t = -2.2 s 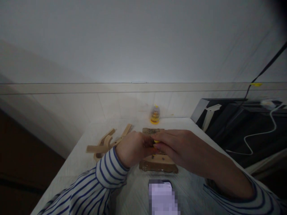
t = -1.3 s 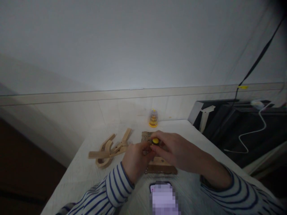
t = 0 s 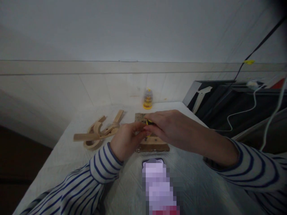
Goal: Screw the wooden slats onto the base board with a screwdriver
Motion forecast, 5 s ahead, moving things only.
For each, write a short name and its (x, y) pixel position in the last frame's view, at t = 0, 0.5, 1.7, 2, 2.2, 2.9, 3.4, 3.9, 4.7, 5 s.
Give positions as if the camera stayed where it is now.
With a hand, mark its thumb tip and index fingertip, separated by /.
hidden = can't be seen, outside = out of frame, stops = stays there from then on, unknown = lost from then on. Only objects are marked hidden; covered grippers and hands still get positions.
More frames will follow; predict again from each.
yellow and black screwdriver: (148, 123) (149, 123) (165, 117) (162, 117) (162, 118) (162, 119) (161, 120) stops
left hand: (148, 132)/(150, 131) (148, 132)/(150, 133) (163, 130)/(167, 128) (160, 130)/(163, 129) (160, 130)/(163, 130) (159, 129)/(161, 129) (159, 131)/(159, 131) (159, 131)/(158, 133) stops
right hand: (147, 128)/(149, 127) (148, 128)/(151, 128) (162, 122)/(159, 120) (160, 121)/(158, 120) (160, 121)/(158, 122) (160, 122)/(157, 122) (159, 123)/(155, 121) (163, 123)/(159, 127) (164, 124)/(159, 128) (164, 124)/(155, 126)

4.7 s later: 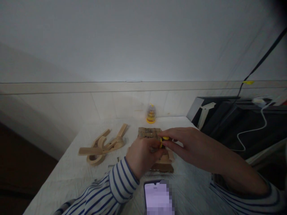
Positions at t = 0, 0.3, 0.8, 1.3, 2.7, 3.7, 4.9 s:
left hand: (164, 151)/(162, 151) (164, 150)/(162, 152) (165, 151)/(165, 152) (165, 151)/(170, 151) (163, 149)/(161, 149) (165, 150)/(164, 153) (163, 150)/(160, 148)
right hand: (166, 143)/(161, 147) (166, 143)/(158, 144) (166, 143)/(162, 145) (165, 144)/(167, 147) (167, 145)/(159, 147) (166, 145)/(165, 148) (165, 146)/(160, 148)

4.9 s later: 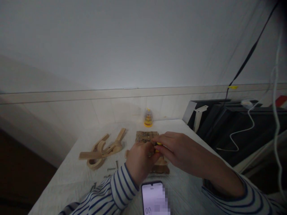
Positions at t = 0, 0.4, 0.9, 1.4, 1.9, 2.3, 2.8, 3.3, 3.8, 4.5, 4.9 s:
yellow and black screwdriver: (158, 145) (159, 144) (158, 144) (158, 144) (158, 144) (158, 144) (158, 144) (157, 144) (184, 142) (188, 171) (189, 172)
left hand: (158, 152)/(156, 150) (159, 152)/(157, 152) (157, 151)/(156, 149) (156, 151)/(155, 153) (158, 152)/(157, 154) (159, 152)/(160, 152) (158, 153)/(162, 152) (157, 153)/(161, 154) (146, 145)/(144, 136) (137, 171)/(130, 163) (137, 167)/(136, 163)
right hand: (159, 148)/(155, 150) (158, 147)/(156, 149) (158, 147)/(156, 147) (158, 148)/(152, 143) (159, 149)/(155, 149) (158, 148)/(160, 150) (158, 148)/(159, 148) (157, 147)/(158, 149) (196, 149)/(190, 142) (196, 185)/(190, 173) (169, 142)/(167, 137)

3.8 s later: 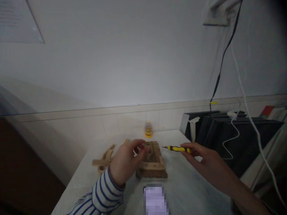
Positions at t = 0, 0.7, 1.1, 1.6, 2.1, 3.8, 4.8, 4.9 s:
yellow and black screwdriver: (178, 149) (187, 179) stops
curved wooden slat: (122, 152) (122, 152) (122, 152) (122, 152) (122, 152) (119, 154) (115, 149) (115, 148)
left hand: (146, 150)/(145, 144) (140, 176)/(134, 170) (140, 173)/(140, 171) (140, 171)/(141, 168) (135, 155)/(135, 149) (107, 167)/(109, 161) (108, 157)/(106, 150) (108, 157)/(107, 150)
right hand: (184, 153)/(181, 148) (193, 190)/(188, 180) (168, 151)/(166, 147) (159, 145)/(157, 143) (167, 153)/(167, 155) (170, 163)/(169, 159) (132, 148)/(132, 149) (132, 147)/(131, 147)

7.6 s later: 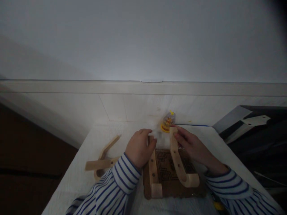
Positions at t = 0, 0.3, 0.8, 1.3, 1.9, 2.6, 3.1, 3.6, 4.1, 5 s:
curved wooden slat: (177, 161) (178, 161) (177, 163) (165, 169) (164, 169) (164, 168) (164, 168) (164, 168) (164, 168) (162, 166)
left hand: (155, 139)/(153, 132) (155, 143)/(154, 136) (157, 140)/(156, 135) (159, 140)/(158, 133) (160, 141)/(161, 134) (161, 141)/(161, 133) (161, 141)/(161, 133) (161, 141)/(161, 134) (162, 140)/(160, 133) (151, 139)/(151, 131)
right hand: (175, 134)/(169, 126) (177, 134)/(172, 126) (176, 135)/(172, 126) (165, 142)/(160, 134) (164, 152)/(161, 134) (164, 152)/(161, 133) (165, 153)/(162, 133) (165, 153)/(163, 132) (165, 153)/(162, 132) (192, 160)/(184, 140)

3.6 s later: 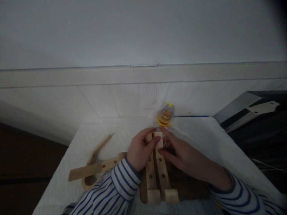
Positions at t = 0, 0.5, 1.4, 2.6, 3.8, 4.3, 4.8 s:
small metal screw: hidden hidden hidden outside outside (163, 212) (179, 163)
left hand: (158, 138)/(157, 130) (158, 137)/(156, 128) (145, 142)/(145, 130) outside/(96, 209) outside/(95, 201) outside/(96, 211) (137, 167)/(140, 159)
right hand: (163, 152)/(159, 128) (162, 152)/(159, 128) (194, 162)/(185, 137) outside outside outside/(159, 209) (184, 167)/(180, 159)

